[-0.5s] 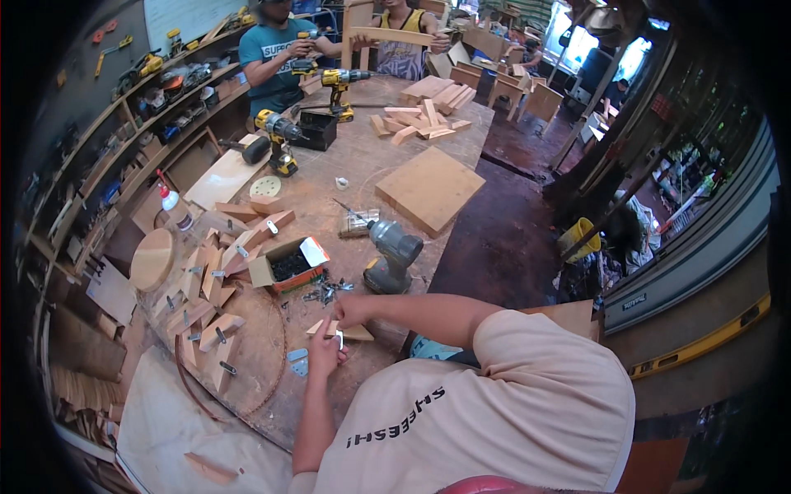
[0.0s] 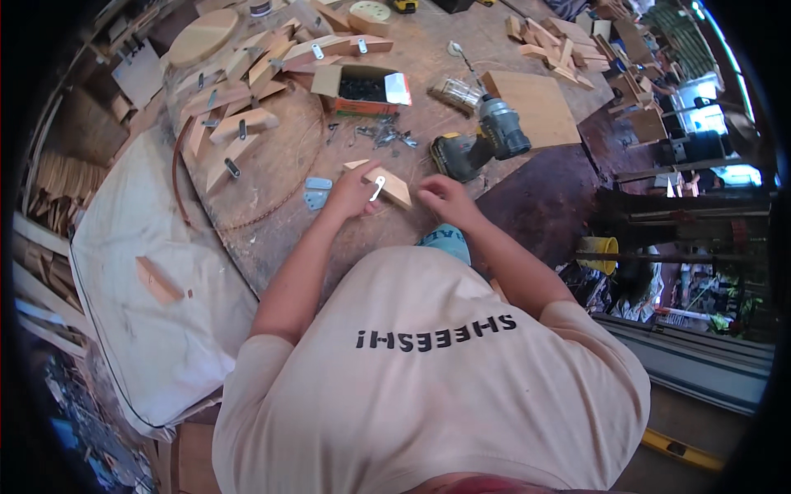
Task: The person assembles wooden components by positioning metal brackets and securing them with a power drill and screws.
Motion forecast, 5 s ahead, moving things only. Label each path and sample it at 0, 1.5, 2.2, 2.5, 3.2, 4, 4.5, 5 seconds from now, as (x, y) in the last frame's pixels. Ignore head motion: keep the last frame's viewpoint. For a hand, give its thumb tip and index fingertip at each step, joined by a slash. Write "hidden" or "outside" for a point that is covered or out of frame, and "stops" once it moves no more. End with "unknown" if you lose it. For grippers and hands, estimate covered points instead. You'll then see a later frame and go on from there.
gray cordless impact driver: (486, 140) (477, 207) (457, 167) (453, 164) (450, 164) (434, 160) (430, 154) (431, 168)
small black screw: hidden (393, 176) (388, 176) (388, 177) (389, 177) (378, 180) (375, 176) hidden
left hand: (373, 183)/(379, 160) (383, 171)/(387, 168) (386, 172)/(389, 168) (384, 174)/(388, 170) (385, 173)/(387, 170) (372, 187)/(370, 197) (382, 199)/(388, 208) (384, 199)/(390, 209)
right hand: (422, 191)/(422, 183) (465, 213)/(461, 189) (448, 177)/(448, 169) (446, 174)/(452, 173) (443, 173)/(450, 172) (442, 179)/(439, 160) (446, 177)/(433, 155) (452, 190)/(443, 170)

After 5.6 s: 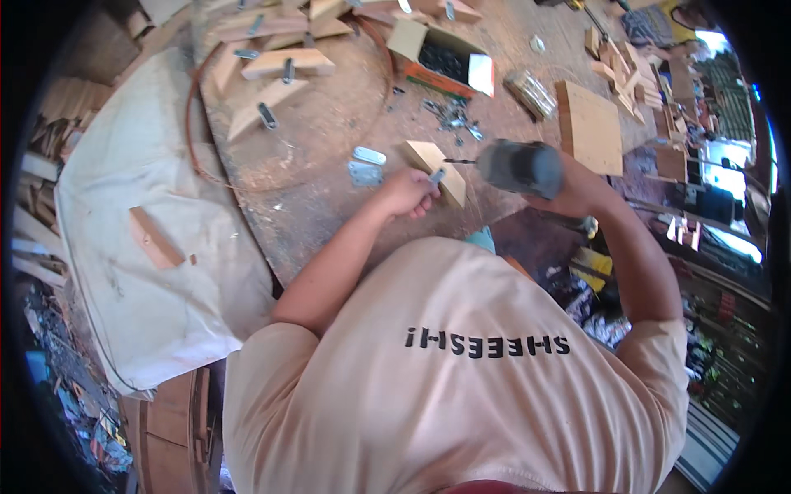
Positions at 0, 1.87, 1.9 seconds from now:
gray cordless impact driver: (526, 172) (547, 160) (545, 162)
angled wooden block: (438, 170) (300, 37) (300, 37)
flat metal bracket: (436, 178) (293, 41) (293, 41)
left hand: (432, 182)/(433, 193) (355, 145)/(356, 135) (355, 146)/(356, 134)
right hand: (530, 199)/(525, 172) (531, 158)/(539, 148) (530, 159)/(538, 149)

